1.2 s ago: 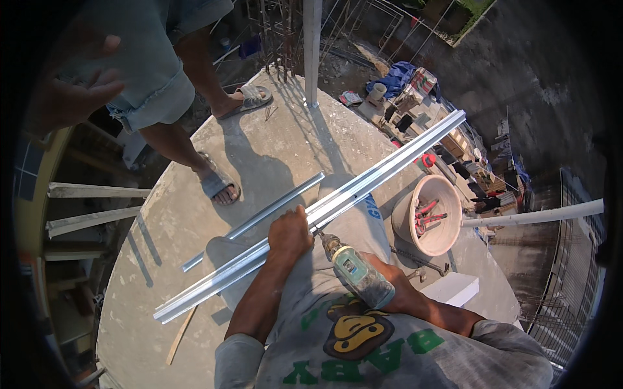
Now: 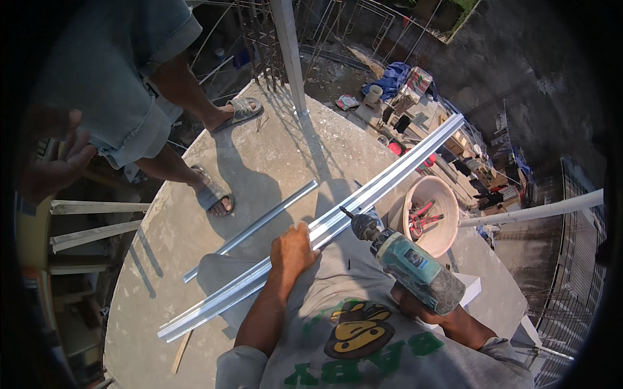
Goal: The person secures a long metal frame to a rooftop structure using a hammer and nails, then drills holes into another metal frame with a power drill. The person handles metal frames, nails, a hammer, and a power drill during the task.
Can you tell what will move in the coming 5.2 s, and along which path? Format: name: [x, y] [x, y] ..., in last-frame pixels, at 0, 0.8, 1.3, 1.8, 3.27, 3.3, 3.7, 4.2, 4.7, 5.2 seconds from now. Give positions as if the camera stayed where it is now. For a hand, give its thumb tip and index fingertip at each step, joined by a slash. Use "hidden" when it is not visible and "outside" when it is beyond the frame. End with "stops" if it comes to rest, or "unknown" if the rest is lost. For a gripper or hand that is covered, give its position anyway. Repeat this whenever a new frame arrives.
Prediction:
teal cordless power drill: [414, 269] [394, 265] [390, 271] [383, 277] [373, 285] [374, 283] [367, 283] [363, 282] [362, 284] [353, 293]
small dark screw: hidden hidden [312, 261] [314, 238] [310, 237] [312, 235] [316, 243] stops
left hand: [317, 253]/[303, 233] [329, 262]/[325, 253] [328, 260]/[322, 260] [297, 228]/[309, 228] [298, 230]/[308, 237] [292, 229]/[299, 235] [312, 205]/[295, 225] [322, 207]/[301, 231] [322, 207]/[303, 232] [322, 208]/[307, 232]
right hand: [391, 297]/[393, 265] [386, 288]/[386, 273] [384, 298]/[380, 273] [377, 305]/[372, 259] [367, 308]/[362, 263] [371, 310]/[365, 263] [369, 304]/[363, 267] [364, 302]/[359, 262] [362, 308]/[358, 266] [346, 312]/[352, 270]

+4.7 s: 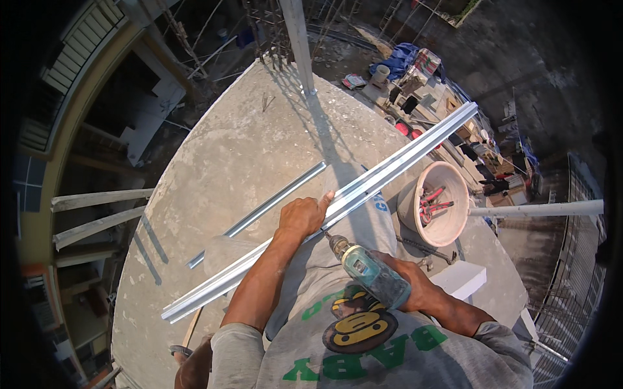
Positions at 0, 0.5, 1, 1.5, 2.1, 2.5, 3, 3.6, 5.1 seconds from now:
teal cordless power drill: [373, 275] [364, 284] [364, 286] [366, 288] [363, 288] [361, 289] [361, 288] [357, 305] [429, 236]
long silver metal frame: [329, 212] [332, 210] [333, 210] [334, 210] [335, 210] [335, 210] [335, 210] [346, 232] [330, 219]
right hand: [373, 299]/[370, 256] [356, 304]/[363, 260] [359, 304]/[362, 262] [361, 304]/[364, 264] [361, 308]/[363, 264] [362, 308]/[363, 262] [361, 307]/[362, 261] [369, 307]/[353, 269] [420, 262]/[412, 237]

